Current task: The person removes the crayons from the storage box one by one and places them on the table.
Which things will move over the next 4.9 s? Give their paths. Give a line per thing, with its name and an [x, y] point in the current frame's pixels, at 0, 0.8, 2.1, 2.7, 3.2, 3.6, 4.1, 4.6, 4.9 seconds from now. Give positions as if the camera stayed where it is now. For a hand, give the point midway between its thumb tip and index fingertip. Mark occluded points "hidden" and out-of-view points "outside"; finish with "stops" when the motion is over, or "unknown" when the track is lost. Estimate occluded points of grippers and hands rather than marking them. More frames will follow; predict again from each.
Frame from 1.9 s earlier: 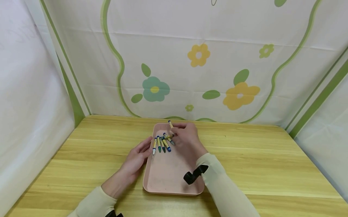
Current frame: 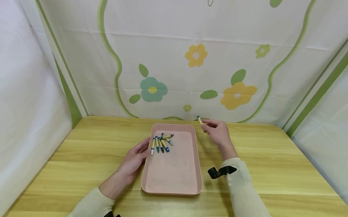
yellow-wrapped crayon with gray-green tip: [201, 122] [208, 125] [206, 134] [206, 133] [207, 134] [207, 134] [207, 134] hidden hidden
right hand: [202, 123] [210, 126] [209, 134] [208, 134] [208, 128] [204, 124] [201, 122] [196, 122] [192, 122]

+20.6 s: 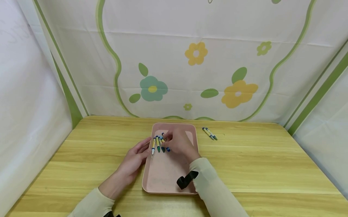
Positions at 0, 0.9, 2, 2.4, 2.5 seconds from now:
yellow-wrapped crayon with light blue tip: [165, 143] [164, 138] [165, 130] [168, 127] [169, 127]
right hand: [161, 143] [163, 138] [164, 130] [167, 128] [168, 128]

